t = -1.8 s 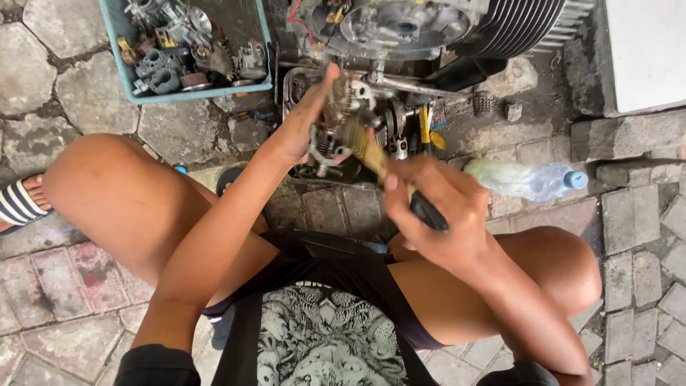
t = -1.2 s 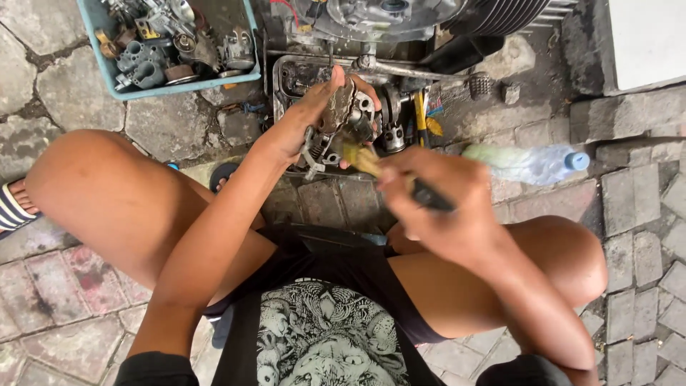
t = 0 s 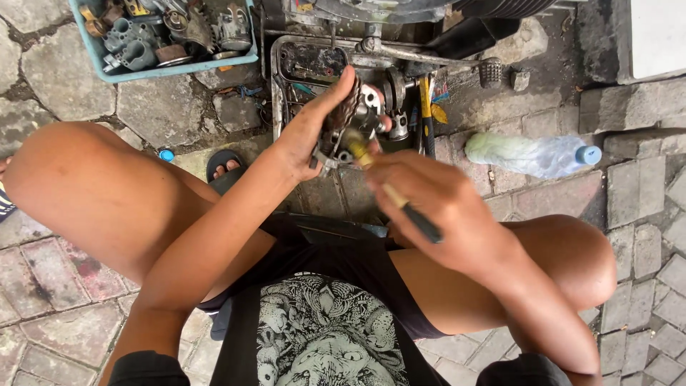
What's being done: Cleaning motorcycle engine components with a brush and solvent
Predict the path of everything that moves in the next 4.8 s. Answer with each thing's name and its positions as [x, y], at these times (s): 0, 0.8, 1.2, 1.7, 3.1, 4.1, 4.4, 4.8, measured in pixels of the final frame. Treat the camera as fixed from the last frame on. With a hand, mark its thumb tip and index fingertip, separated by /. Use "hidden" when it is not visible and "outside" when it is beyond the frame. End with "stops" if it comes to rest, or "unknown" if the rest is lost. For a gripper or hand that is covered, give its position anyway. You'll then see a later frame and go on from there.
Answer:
gray metal gear selector housing: [349, 120] [347, 108] [321, 99] [334, 113] [327, 102] [330, 113] [326, 129] [317, 137]
paintbrush with yellow band and black-tipped wooden handle: [390, 189] [405, 173] [383, 177] [388, 169] [411, 170] [470, 158] [452, 162] [444, 168]
left hand: [347, 71]/[388, 98] [328, 66]/[355, 68] [316, 43]/[353, 82] [319, 64]/[351, 86] [333, 83]/[362, 81] [306, 84]/[381, 83] [298, 80]/[357, 123] [308, 85]/[352, 163]
right hand: [369, 187]/[365, 180] [385, 159]/[386, 162] [368, 190]/[372, 175] [378, 183]/[384, 171] [400, 170]/[402, 167] [446, 159]/[444, 152] [446, 154]/[438, 144] [426, 169]/[419, 158]

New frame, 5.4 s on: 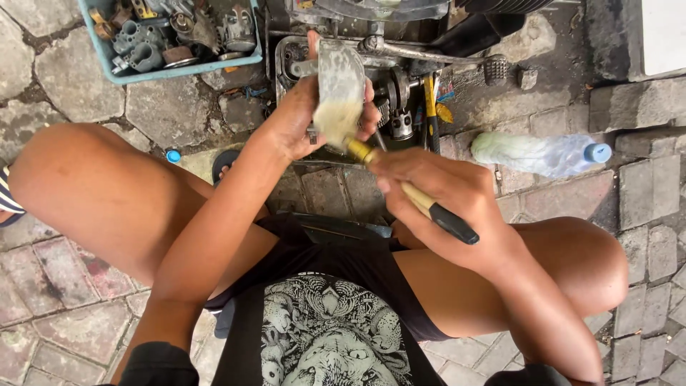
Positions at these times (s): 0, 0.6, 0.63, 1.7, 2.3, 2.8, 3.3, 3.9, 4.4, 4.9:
gray metal gear selector housing: [339, 84] [322, 73] [321, 74] [331, 87] [345, 99] [336, 99] [328, 97] [338, 95] [330, 95] [340, 109]
paintbrush with yellow band and black-tipped wooden handle: [397, 178] [404, 175] [416, 152] [383, 156] [364, 176] [384, 160] [403, 121] [363, 146] [377, 136] [376, 139]
left hand: [321, 62]/[369, 92] [308, 55]/[361, 73] [307, 55]/[361, 70] [289, 57]/[348, 64] [318, 58]/[357, 59] [344, 81]/[351, 35] [342, 71]/[351, 65] [329, 61]/[343, 53] [309, 49]/[338, 53] [329, 70]/[355, 76]
right hand: [389, 185]/[387, 178] [387, 188]/[387, 184] [395, 176]/[395, 168] [371, 170]/[365, 159] [354, 178]/[347, 170] [376, 153]/[373, 151] [398, 122]/[392, 114] [359, 152]/[345, 132] [364, 150]/[354, 136] [355, 142]/[348, 139]

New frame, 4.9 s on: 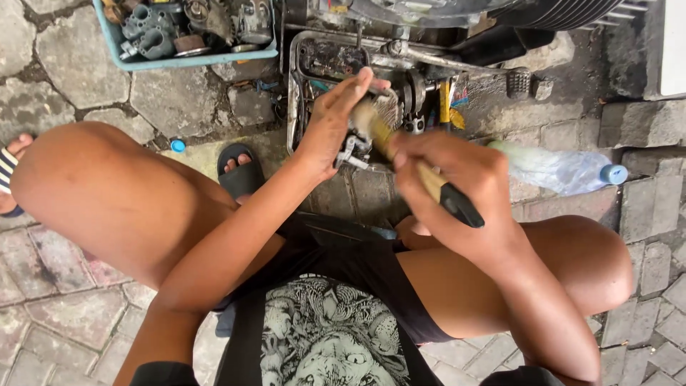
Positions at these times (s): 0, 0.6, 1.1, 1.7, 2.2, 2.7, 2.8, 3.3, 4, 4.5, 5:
gray metal gear selector housing: [367, 120] [375, 100] [376, 110] [379, 123] [368, 114] [369, 104] [370, 101] [354, 103] [351, 110] [363, 124] [367, 149]
paintbrush with yellow band and black-tipped wooden handle: [415, 163] [406, 173] [424, 172] [406, 193] [426, 197] [429, 201] [444, 191] [414, 199] [416, 217] [407, 211] [420, 211]
left hand: [361, 81]/[384, 86] [358, 75]/[376, 59] [362, 84]/[380, 74] [357, 110]/[384, 95] [362, 96]/[376, 80] [343, 65]/[376, 61] [338, 63]/[370, 60] [355, 76]/[364, 63] [346, 70]/[370, 71] [362, 68]/[385, 90] [383, 113]/[395, 96]
right hand: [393, 165]/[385, 160] [389, 167]/[382, 152] [406, 164]/[402, 153] [399, 191]/[398, 203] [419, 204]/[420, 204] [416, 206]/[410, 196] [422, 196]/[418, 185] [391, 208]/[391, 201] [400, 221]/[395, 204] [392, 216]/[386, 204] [405, 208]/[404, 205]

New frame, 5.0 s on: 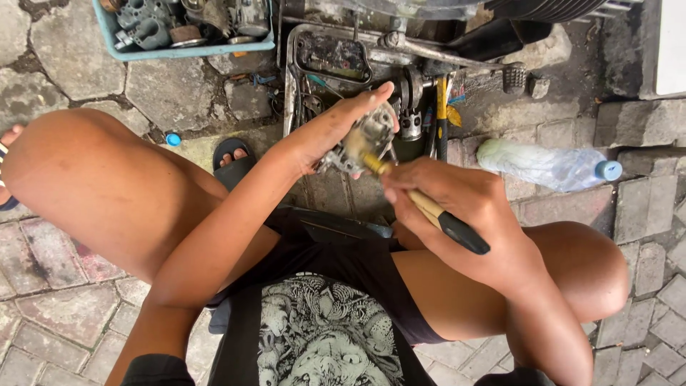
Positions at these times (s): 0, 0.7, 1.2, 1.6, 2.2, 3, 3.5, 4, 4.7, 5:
gray metal gear selector housing: [362, 137] [362, 137] [364, 138] [369, 134] [368, 130] [370, 129] [369, 125] [370, 125] [365, 121] [363, 125]
paintbrush with yellow band and black-tipped wooden handle: [414, 195] [438, 160] [433, 167] [397, 216] [440, 163] [400, 215] [402, 212] [406, 210] [413, 199] [408, 210]
left hand: [378, 97]/[391, 86] [374, 90]/[385, 129] [382, 93]/[383, 115] [387, 97]/[389, 88] [386, 92]/[388, 118] [390, 85]/[381, 115] [388, 83]/[381, 114] [389, 85]/[383, 116] [383, 85]/[391, 92] [381, 85]/[383, 94]
right hand: [399, 192]/[397, 189] [412, 190]/[420, 179] [410, 192]/[415, 201] [380, 230]/[380, 218] [418, 179]/[426, 175] [397, 215]/[400, 218] [398, 211]/[399, 213] [396, 213]/[399, 210] [401, 207]/[405, 202] [399, 212]/[402, 208]

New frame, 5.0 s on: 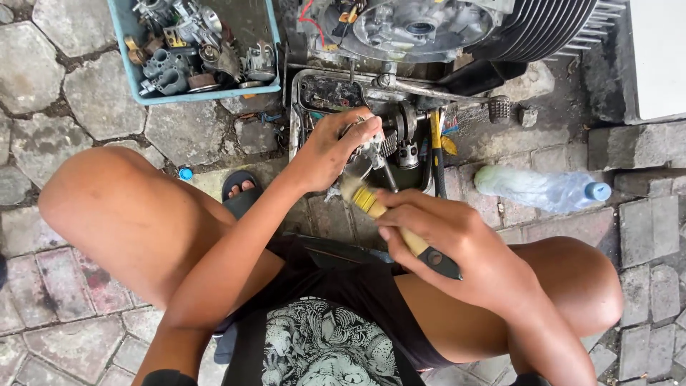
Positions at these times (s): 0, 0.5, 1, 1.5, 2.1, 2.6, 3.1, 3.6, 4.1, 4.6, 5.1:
gray metal gear selector housing: [359, 153] [362, 155] [361, 154] [359, 153] [361, 151] [341, 129] [344, 140] [343, 148] [339, 166] [334, 134] [340, 123]
paintbrush with yellow band and black-tipped wooden handle: [399, 227] [396, 230] [396, 233] [401, 225] [396, 221] [385, 215] [390, 217] [425, 234] [446, 222] [425, 191] [410, 194]
left hand: [373, 118]/[376, 126] [372, 122]/[378, 136] [376, 135]/[378, 120] [377, 124]/[377, 142] [371, 121]/[366, 136] [342, 114]/[349, 108] [320, 106]/[357, 113] [335, 110]/[362, 127] [339, 131]/[376, 153] [316, 153]/[318, 104] [325, 77]/[377, 110]
right hand: [391, 230]/[393, 225] [389, 231]/[395, 239] [388, 238]/[390, 236] [391, 221]/[397, 217] [384, 227]/[386, 220] [378, 226]/[374, 210] [383, 232]/[379, 210] [413, 237]/[410, 228] [430, 229]/[421, 216] [407, 217]/[407, 194] [395, 215]/[390, 193]

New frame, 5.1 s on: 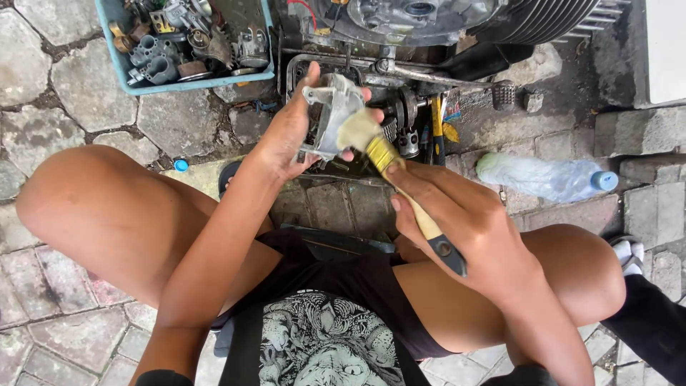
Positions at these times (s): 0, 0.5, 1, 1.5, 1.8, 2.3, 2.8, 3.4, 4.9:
gray metal gear selector housing: [333, 116] [338, 114] [339, 127] [342, 149] [333, 151] [322, 140] [324, 77] [336, 58] [315, 53]
paintbrush with yellow band and black-tipped wooden handle: [405, 193] [415, 207] [427, 175] [434, 194] [426, 201] [443, 203] [502, 188] [513, 134] [454, 140]
left hand: [315, 67]/[373, 101] [335, 99]/[331, 68] [329, 86]/[324, 131] [351, 114]/[354, 143] [340, 107]/[328, 143] [347, 112]/[343, 138] [337, 99]/[333, 9] [305, 25]/outside [300, 11]/[368, 29]
right hand: [390, 215]/[384, 192] [393, 217]/[396, 210] [410, 205]/[409, 208] [422, 206]/[427, 210] [428, 198]/[428, 202] [443, 206]/[438, 197] [504, 194]/[489, 175] [486, 123]/[460, 112] [436, 170]/[450, 172]

